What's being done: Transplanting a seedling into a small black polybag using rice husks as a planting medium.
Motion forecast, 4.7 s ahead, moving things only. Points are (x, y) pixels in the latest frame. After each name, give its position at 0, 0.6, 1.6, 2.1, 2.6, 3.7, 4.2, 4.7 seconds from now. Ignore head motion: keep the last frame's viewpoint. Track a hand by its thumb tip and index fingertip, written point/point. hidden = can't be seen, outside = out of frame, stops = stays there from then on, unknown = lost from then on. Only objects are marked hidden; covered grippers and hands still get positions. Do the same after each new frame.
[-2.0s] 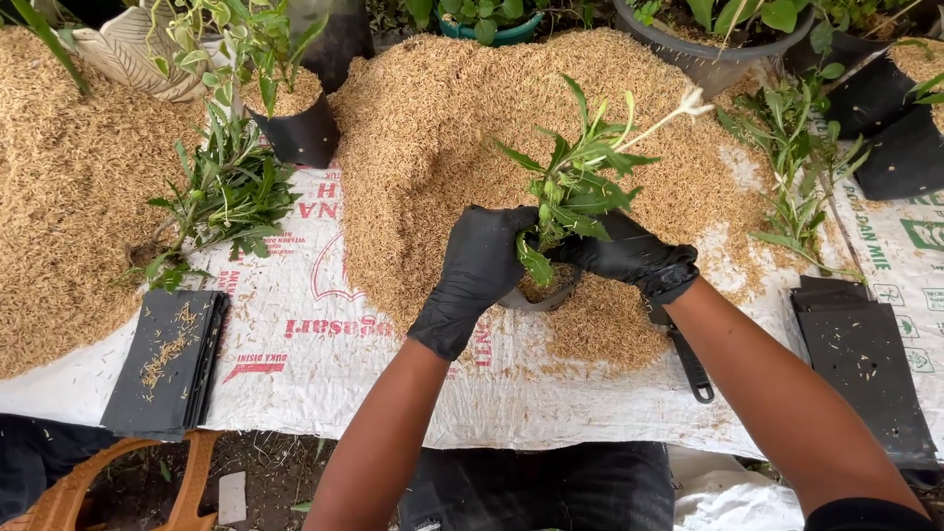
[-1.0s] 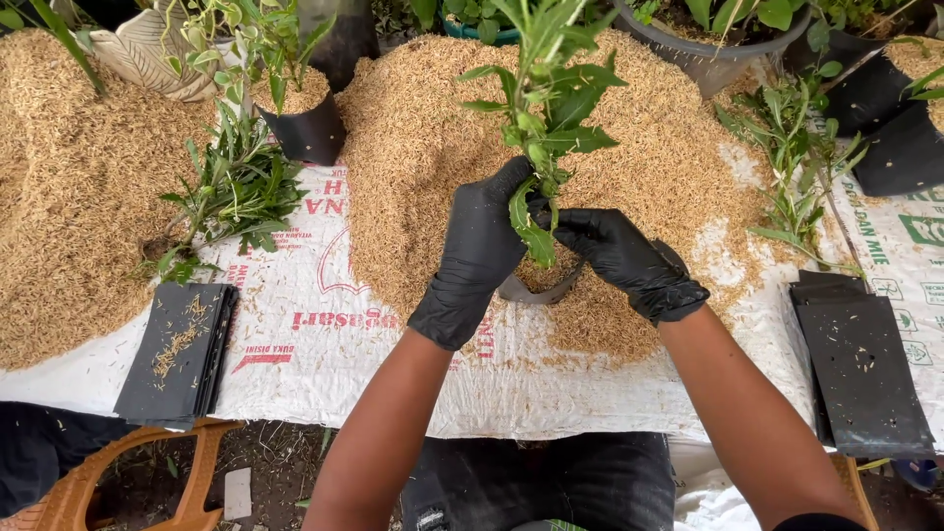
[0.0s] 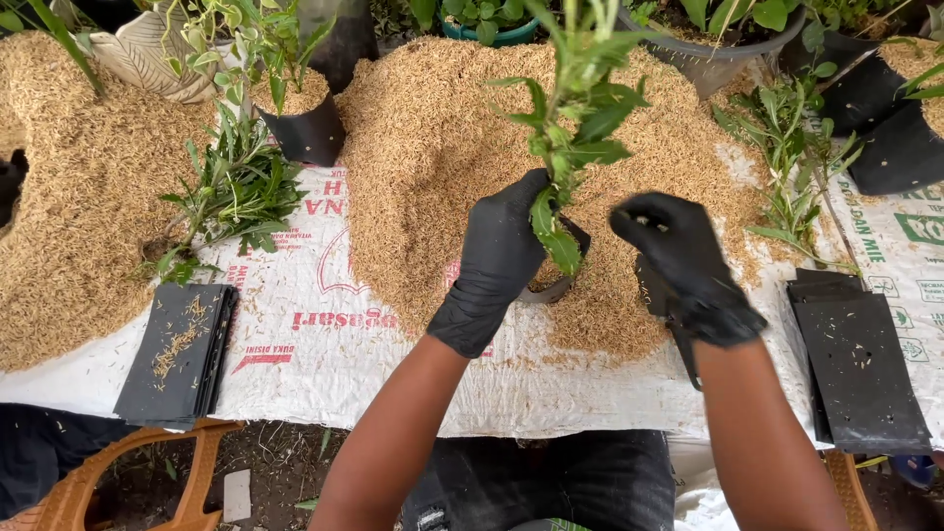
leafy seedling with white flower: (568, 133) (560, 163) (565, 178) (568, 169) (571, 171) (576, 174) stops
left hand: (550, 213)/(555, 176) (542, 233)/(544, 201) (546, 245)/(544, 212) (548, 215)/(546, 194) (553, 219)/(544, 197) (543, 218)/(549, 192) (536, 222)/(552, 192) (542, 222)/(548, 184)
right hand: (607, 233)/(612, 222) (700, 450)/(695, 441) (553, 234)/(549, 199) (558, 247)/(552, 222) (564, 291)/(544, 270) (549, 232)/(554, 229) (555, 222)/(549, 214) (562, 223)/(557, 212)

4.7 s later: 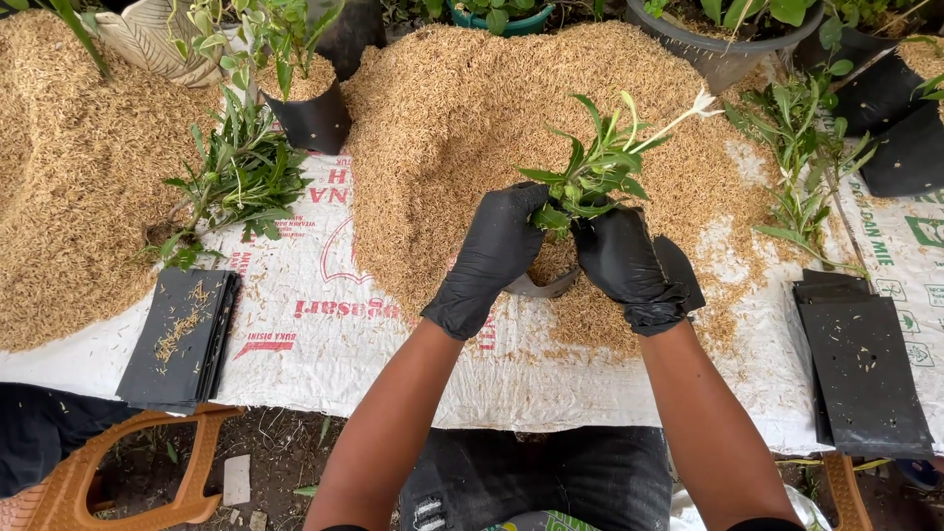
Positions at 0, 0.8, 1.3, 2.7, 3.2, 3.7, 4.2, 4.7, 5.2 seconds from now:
leafy seedling with white flower: (588, 174) (583, 168) (590, 165) (582, 167) (590, 169) (590, 162) (576, 156) stops
left hand: (551, 220)/(559, 182) (550, 213)/(559, 189) (553, 216)/(568, 190) (565, 218)/(561, 184) (549, 227)/(558, 195) (552, 224)/(555, 188) (555, 217)/(548, 194) (555, 218)/(548, 195) (555, 220)/(545, 203)
right hand: (571, 221)/(566, 210) (553, 229)/(562, 224) (566, 231)/(565, 232) (647, 420)/(638, 402) (552, 283)/(555, 273) (540, 224)/(556, 240) (600, 237)/(594, 233) (587, 264)/(572, 253) (667, 340)/(711, 311)

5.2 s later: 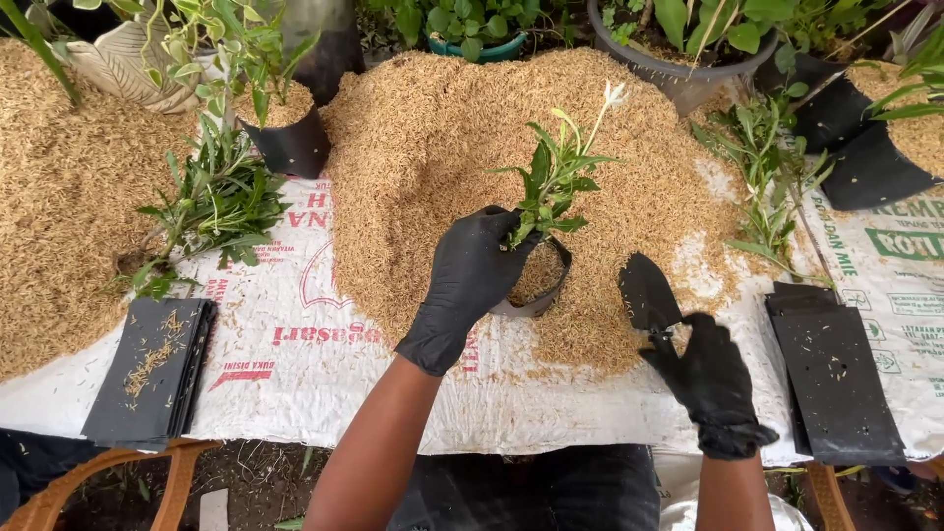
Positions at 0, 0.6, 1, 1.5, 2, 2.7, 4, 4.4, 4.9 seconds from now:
black garden trowel: (652, 307) (744, 242) (669, 260) (626, 292) (757, 372) (682, 317) (601, 286) (606, 292) (598, 283)
right hand: (645, 352)/(685, 322) (751, 259)/(753, 262) (664, 256)/(663, 248) (662, 345)/(664, 311) (873, 370)/(863, 392) (746, 326)/(739, 334) (690, 234)/(681, 257) (700, 235)/(689, 267) (676, 255)/(684, 249)

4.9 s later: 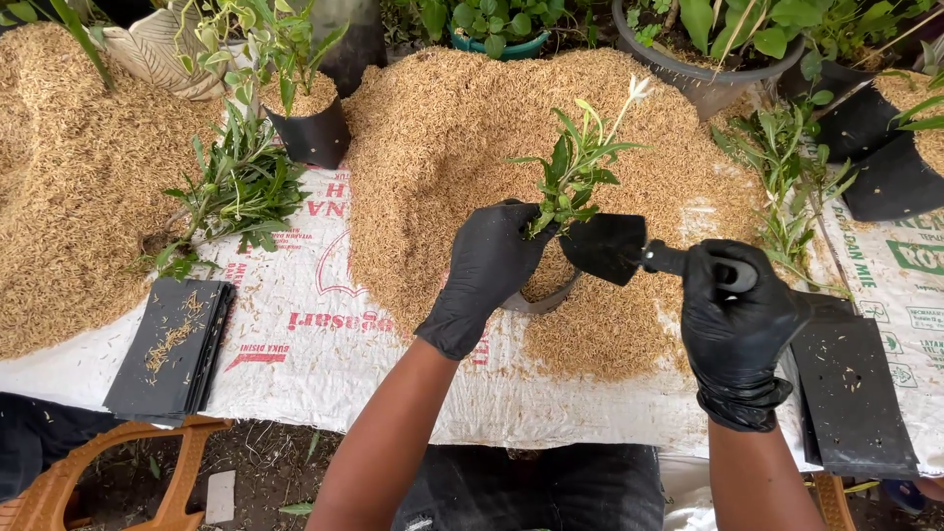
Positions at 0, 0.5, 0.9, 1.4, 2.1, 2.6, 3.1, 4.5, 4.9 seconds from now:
black garden trowel: (639, 252) (735, 302) (767, 380) (669, 318) (659, 260) (609, 253) (650, 265) (696, 345) (660, 298)
right hand: (697, 254)/(706, 248) (844, 317)/(831, 332) (869, 408)/(856, 408) (745, 332)/(732, 337) (756, 268)/(727, 273) (648, 275)/(657, 271) (721, 295)/(714, 296) (788, 361)/(763, 365) (765, 302)/(734, 308)

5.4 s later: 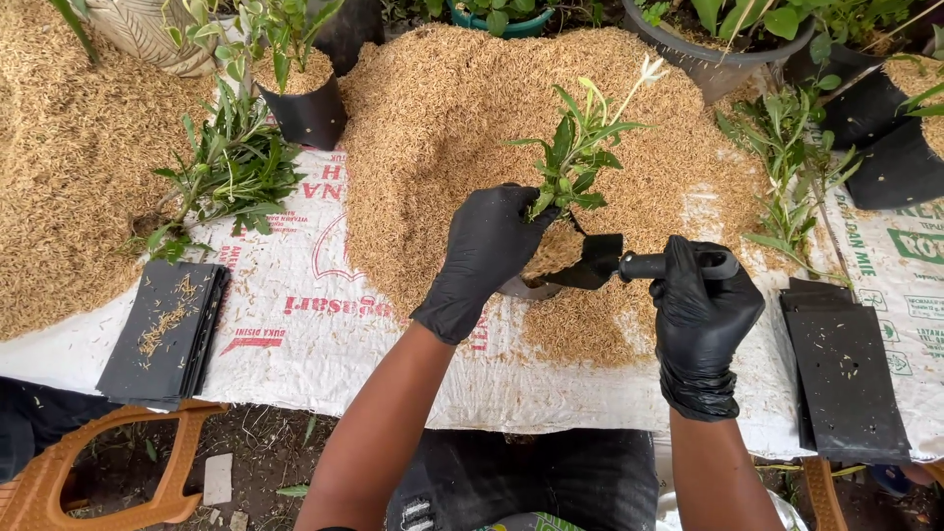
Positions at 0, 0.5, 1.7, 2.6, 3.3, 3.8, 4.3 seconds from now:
black garden trowel: (609, 264) (606, 260) (735, 291) (730, 286) (646, 230) (647, 238) (772, 203)
left hand: (551, 213)/(536, 193) (551, 215)/(537, 193) (546, 215)/(536, 213) stops
right hand: (678, 237)/(672, 259) (665, 242)/(661, 260) (850, 308)/(829, 307) (821, 309)/(801, 311) (716, 247)/(709, 244) (724, 254)/(714, 254) (734, 275)/(737, 218)

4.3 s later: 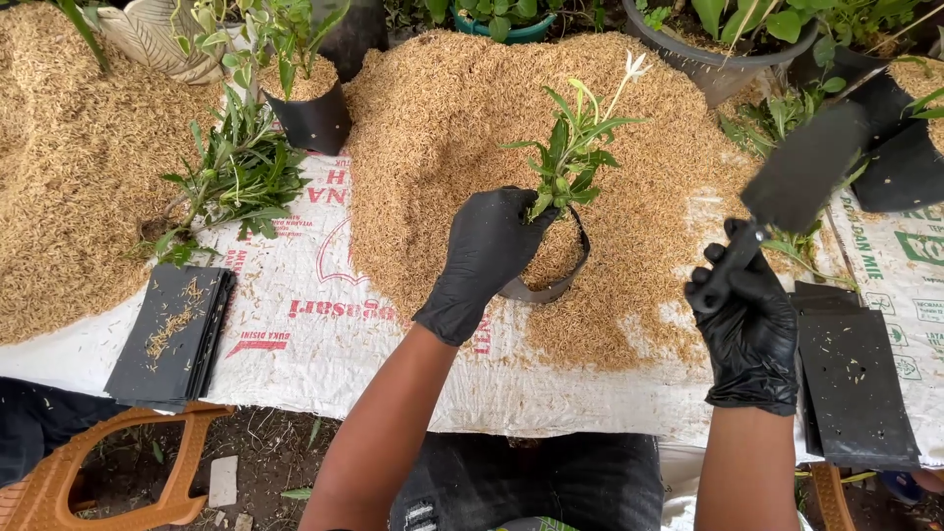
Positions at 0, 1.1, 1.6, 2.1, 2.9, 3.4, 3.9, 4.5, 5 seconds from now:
black garden trowel: (774, 207) (642, 201) (609, 217) (643, 207) (593, 253) (600, 262) (594, 261) (582, 274) (592, 259)
right hand: (736, 279)/(739, 221) (589, 209)/(606, 192) (569, 219)/(575, 208) (597, 216)/(615, 196) (552, 254)/(559, 242) (564, 265)/(576, 250) (561, 261)/(569, 250) (551, 276)/(557, 265) (563, 259)/(566, 250)

